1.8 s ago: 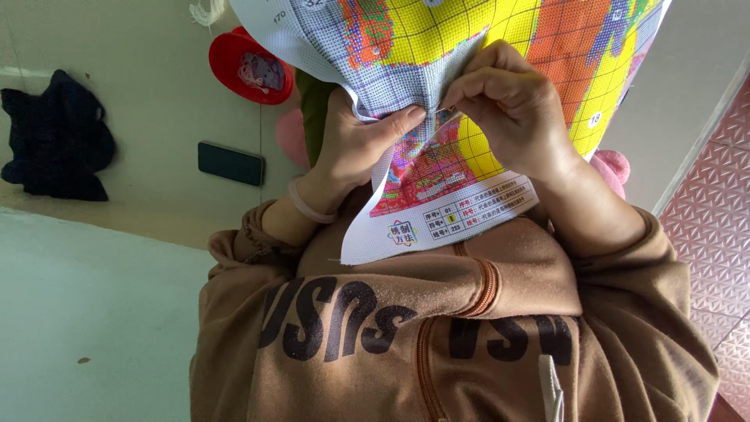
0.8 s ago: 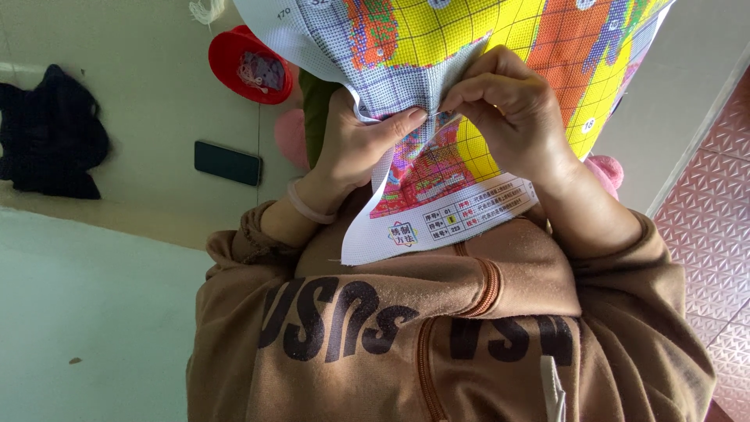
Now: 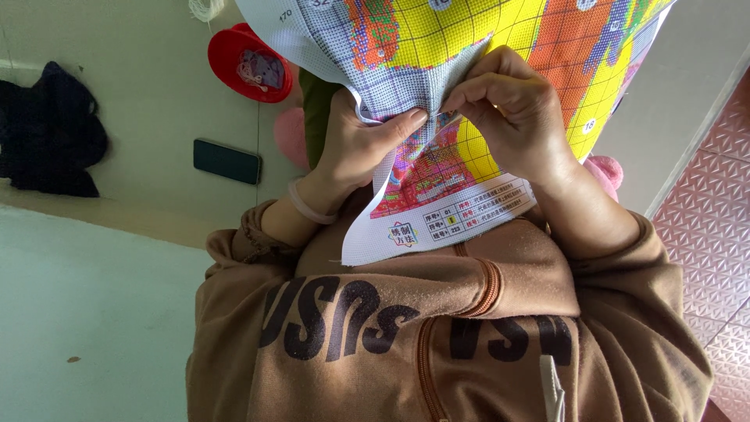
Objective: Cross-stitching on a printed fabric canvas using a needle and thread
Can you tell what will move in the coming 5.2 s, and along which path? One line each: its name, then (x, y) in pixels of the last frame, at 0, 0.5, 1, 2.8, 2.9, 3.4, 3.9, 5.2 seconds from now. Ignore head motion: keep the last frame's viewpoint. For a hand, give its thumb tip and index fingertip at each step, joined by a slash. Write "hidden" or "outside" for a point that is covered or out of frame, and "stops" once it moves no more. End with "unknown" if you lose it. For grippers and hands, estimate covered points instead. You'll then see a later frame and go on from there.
printed cross-stitch canvas: (459, 76) (459, 76) (460, 76) (466, 98) (471, 98) (477, 93) (494, 90) (496, 88)
needle with pale thread: (441, 113) (439, 112) (438, 112) (452, 126) (416, 156) (395, 181) (385, 184) (409, 172)
left hand: (426, 116)/(422, 109) (429, 116)/(412, 104) (419, 133)/(418, 111) (364, 103)/(344, 77) (350, 141)/(351, 113) (342, 126)/(342, 108) (407, 111)/(371, 82) (409, 70)/(400, 63)
right hand: (450, 97)/(448, 103) (453, 99)/(447, 105) (452, 100)/(447, 105) (550, 159)/(513, 135) (439, 163)/(443, 174) (401, 204)/(392, 199) (405, 207)/(385, 208) (414, 184)/(409, 188)

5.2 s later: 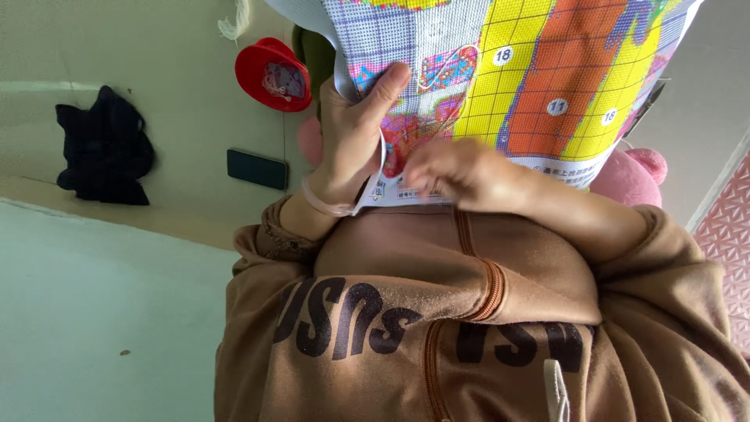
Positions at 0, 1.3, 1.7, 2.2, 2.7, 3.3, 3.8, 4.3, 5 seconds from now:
printed cross-stitch canvas: (492, 82) (485, 80) (476, 77) (479, 87) stops
needle with pale thread: (410, 170) (425, 99) (463, 63) (418, 118) (420, 100) (422, 103) (422, 104) (422, 101) (433, 99)
left hand: (404, 69)/(396, 63) (400, 105)/(394, 103) (400, 114)/(396, 88) (396, 105)/(391, 89) (399, 105)/(396, 112) (402, 108)/(398, 108) (404, 110)/(399, 93) (404, 110)/(401, 101) (407, 106)/(401, 93)
right hand: (416, 181)/(410, 185) (452, 90)/(436, 91) (479, 67)/(471, 59) (442, 117)/(427, 117) (444, 100)/(430, 94) (448, 108)/(432, 96) (446, 106)/(433, 96) (446, 99)/(434, 91) (450, 82)/(441, 90)

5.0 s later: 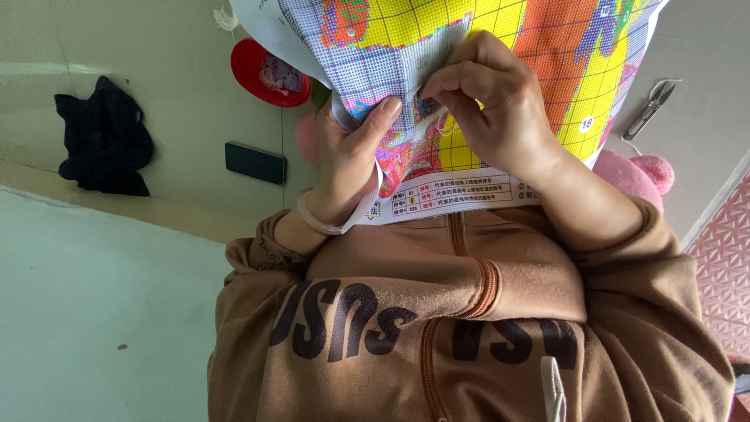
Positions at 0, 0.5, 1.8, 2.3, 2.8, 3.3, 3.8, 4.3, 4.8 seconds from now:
needle with pale thread: (418, 98) (419, 100) (500, 109) (419, 102) (419, 102) (424, 99) (425, 100) (407, 106) (414, 105)
left hand: (392, 105)/(387, 92) (396, 102)/(396, 85) (400, 100)/(392, 82) (401, 100)/(395, 80) (404, 100)/(398, 80) (404, 100)/(399, 83) (406, 100)/(402, 85) (402, 101)/(396, 102) (405, 101)/(400, 94)
right hand: (435, 82)/(426, 90) (432, 83)/(427, 92) (574, 71)/(519, 101) (442, 104)/(431, 93) (439, 106)/(429, 94) (437, 81)/(433, 91) (436, 83)/(433, 93) (430, 117)/(413, 119) unknown

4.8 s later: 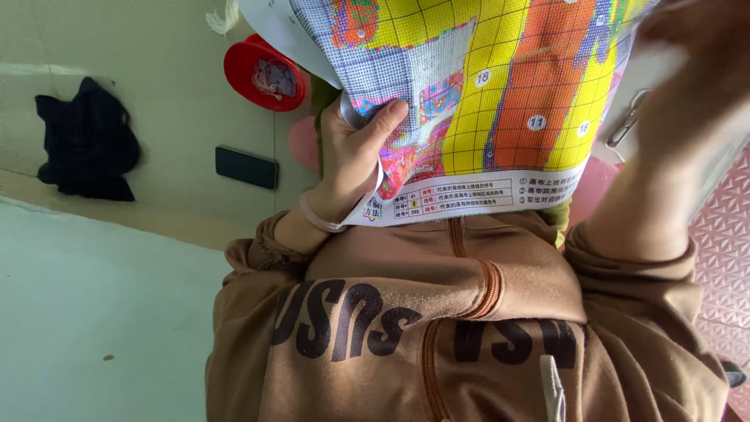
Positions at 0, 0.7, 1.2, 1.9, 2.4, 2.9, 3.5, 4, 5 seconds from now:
left hand: (401, 105)/(396, 98) (401, 104)/(398, 89) (402, 107)/(397, 85) (404, 109)/(400, 100) (403, 109)/(399, 101) (404, 111)/(401, 104) (404, 112)/(399, 110) (408, 111)/(398, 115) (404, 110)/(400, 107)

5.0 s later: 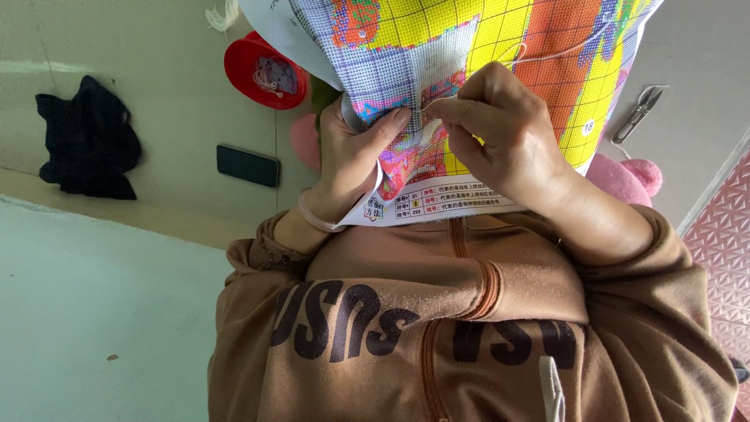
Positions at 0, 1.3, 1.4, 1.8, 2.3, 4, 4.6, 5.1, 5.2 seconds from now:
needle with pale thread: (422, 111) (424, 112) (414, 116) (412, 126) (530, 70) (427, 113) (413, 118) (502, 101) (519, 98)
right hand: (452, 114)/(430, 108) (438, 94)/(433, 102) (430, 103)/(435, 109) (447, 125)/(433, 129) (641, 46)/(604, 55) (441, 95)/(435, 105) (424, 121)/(416, 127) (716, 21)/(650, 27) (556, 95)/(541, 88)

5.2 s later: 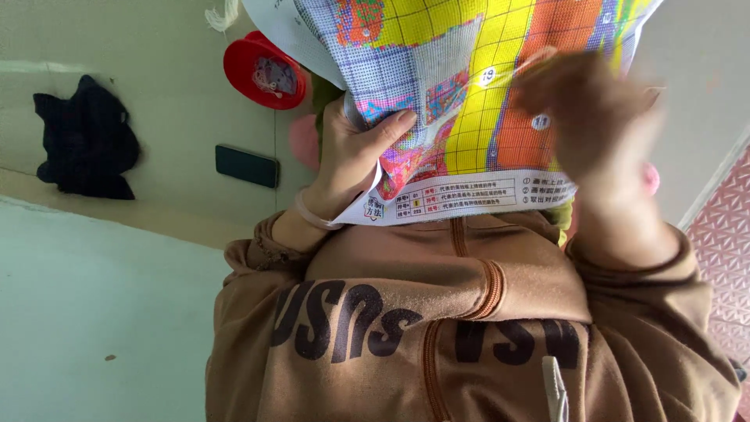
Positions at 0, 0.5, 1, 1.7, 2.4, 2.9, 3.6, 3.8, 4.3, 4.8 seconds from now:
needle with pale thread: (513, 100) (423, 115) (421, 116) (425, 117) (411, 116) (417, 116) (426, 116) stops
right hand: (550, 96)/(535, 89) (451, 116)/(433, 110) (450, 119)/(430, 110) (437, 102)/(433, 108) (423, 114)/(416, 119) unknown

